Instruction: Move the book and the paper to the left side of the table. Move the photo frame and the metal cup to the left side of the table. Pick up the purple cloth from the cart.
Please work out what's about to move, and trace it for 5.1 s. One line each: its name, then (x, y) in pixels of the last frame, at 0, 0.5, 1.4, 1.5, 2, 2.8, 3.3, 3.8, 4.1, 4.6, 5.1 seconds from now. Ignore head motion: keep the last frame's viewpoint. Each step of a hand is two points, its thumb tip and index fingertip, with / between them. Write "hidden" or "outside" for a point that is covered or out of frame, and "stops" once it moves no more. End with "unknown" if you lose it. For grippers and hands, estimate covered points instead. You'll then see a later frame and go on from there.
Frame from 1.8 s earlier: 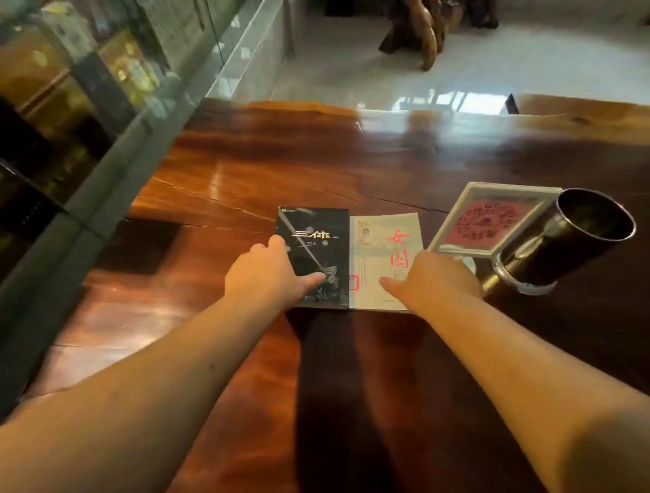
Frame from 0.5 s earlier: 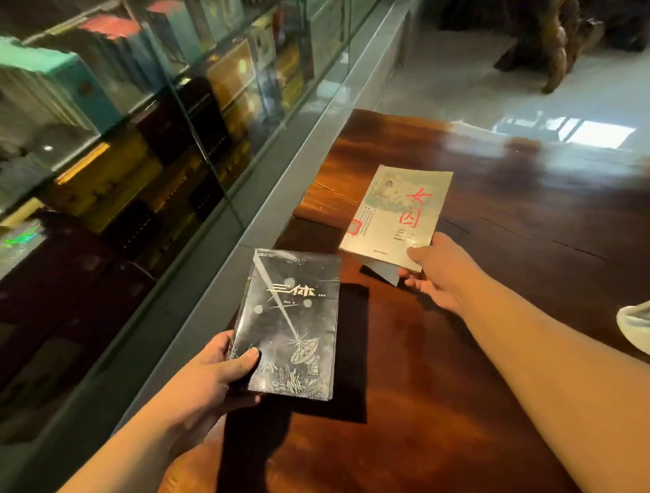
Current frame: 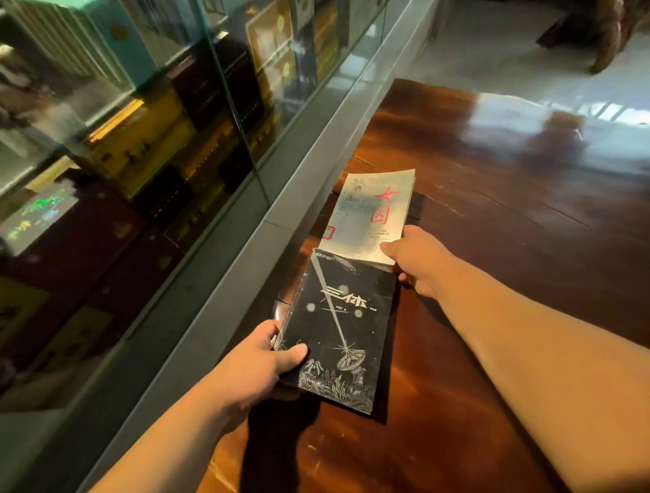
beige book with red characters: (370, 217) (384, 230) stops
white photo frame with pink card: outside outside outside outside outside (453, 205) stops
metal cup: outside outside outside outside outside (529, 223) (521, 225) stops
left hand: (305, 352)/(302, 336) (332, 337)/(283, 335) outside outside outside (487, 165)/(484, 167) (579, 189)/(550, 129) unknown
right hand: (383, 245)/(381, 235) (413, 247)/(430, 236) outside outside outside (589, 218)/(582, 220) (649, 234)/outside unknown

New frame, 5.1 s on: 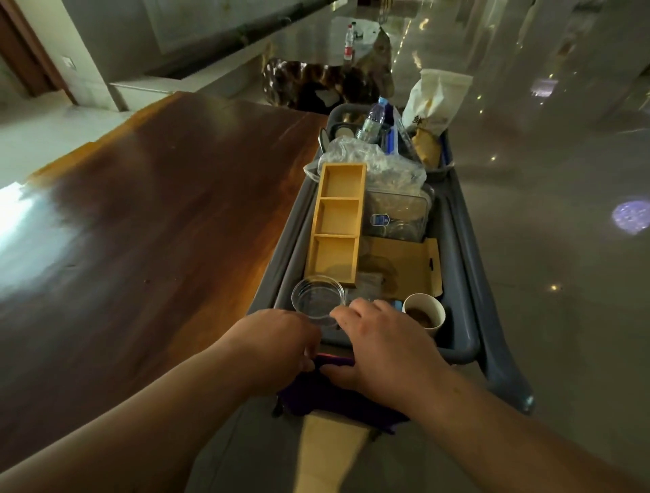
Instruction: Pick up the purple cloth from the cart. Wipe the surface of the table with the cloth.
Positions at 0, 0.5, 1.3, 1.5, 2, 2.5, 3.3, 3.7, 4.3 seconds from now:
purple cloth: (333, 394) (218, 382) hidden hidden outside outside hidden hidden hidden
left hand: (315, 358)/(316, 350) (212, 316)/(212, 315) unknown
right hand: (319, 366)/(332, 312) (228, 331)/(216, 323) outside unknown

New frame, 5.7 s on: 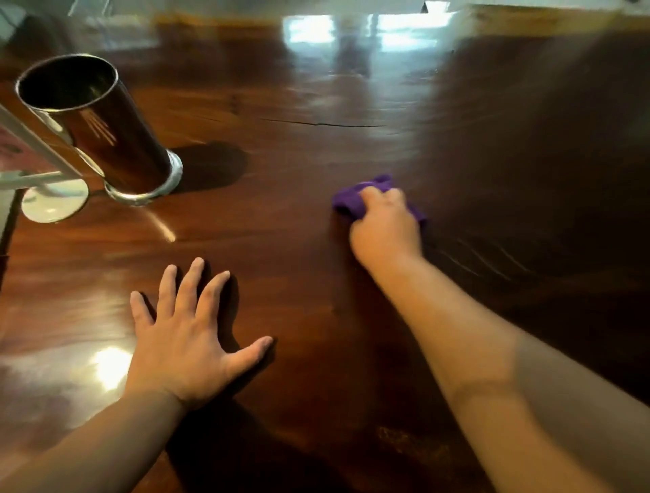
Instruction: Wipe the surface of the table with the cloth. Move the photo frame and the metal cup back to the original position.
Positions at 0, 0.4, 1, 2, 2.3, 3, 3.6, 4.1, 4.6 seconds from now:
white photo frame with pink card: (22, 152) (22, 152) (22, 152) (22, 152) (22, 152) (22, 152) (5, 139) (170, 121) (378, 143)
metal cup: (105, 130) (105, 130) (105, 130) (105, 130) (105, 130) (105, 130) (100, 131) (279, 101) (485, 152)
purple cloth: (374, 203) (380, 259) (328, 258) (396, 235) (387, 245) (152, 447) (174, 414) stops
left hand: (268, 336)/(224, 272) (269, 337)/(224, 275) (269, 334)/(225, 271) (267, 336)/(225, 276) (267, 335)/(226, 275) (15, 305)/(4, 300) outside (118, 58)/(123, 54) (388, 88)/(383, 85)
right hand: (365, 222)/(362, 208) (379, 287)/(370, 268) (326, 285)/(316, 266) (397, 235)/(391, 218) (378, 248)/(375, 234) outside/(92, 476) (72, 142)/(71, 111) (277, 85)/(280, 87) (510, 138)/(508, 143)

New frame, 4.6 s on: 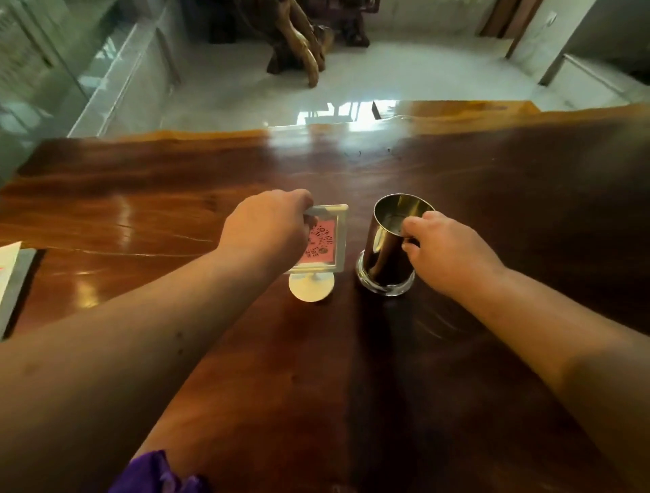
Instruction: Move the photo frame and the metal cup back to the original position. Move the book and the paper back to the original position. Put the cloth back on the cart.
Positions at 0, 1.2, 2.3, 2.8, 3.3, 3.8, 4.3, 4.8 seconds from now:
black book: outside outside outside (77, 306) (149, 319) (135, 316) (135, 316) hidden
beige book with red characters: (10, 280) (10, 280) (42, 273) (217, 290) (241, 300) (243, 285) (243, 285) hidden
metal cup: (394, 244) (401, 257) stops
purple cloth: (154, 476) (154, 476) (154, 476) (154, 476) (154, 476) (154, 476) outside outside
left hand: (312, 213)/(310, 208) outside outside (47, 278)/(35, 287) (129, 300)/(111, 301) (81, 384)/(69, 381) outside unknown
right hand: (403, 238)/(403, 240) (3, 252)/(36, 242) (25, 276)/(29, 273) (217, 294)/(216, 298) (249, 314)/(267, 315) (103, 373)/(115, 351) (17, 482)/(38, 453) outside

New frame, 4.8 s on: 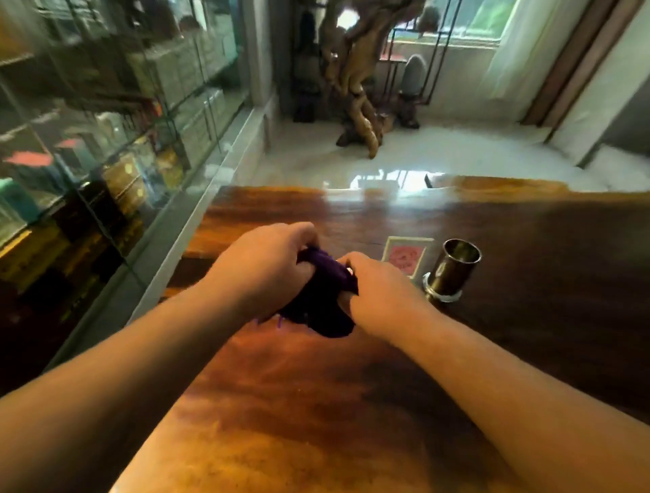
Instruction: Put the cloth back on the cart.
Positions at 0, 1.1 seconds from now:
purple cloth: (321, 295) outside
left hand: (311, 262)/(319, 254) outside
right hand: (341, 293)/(336, 275) outside

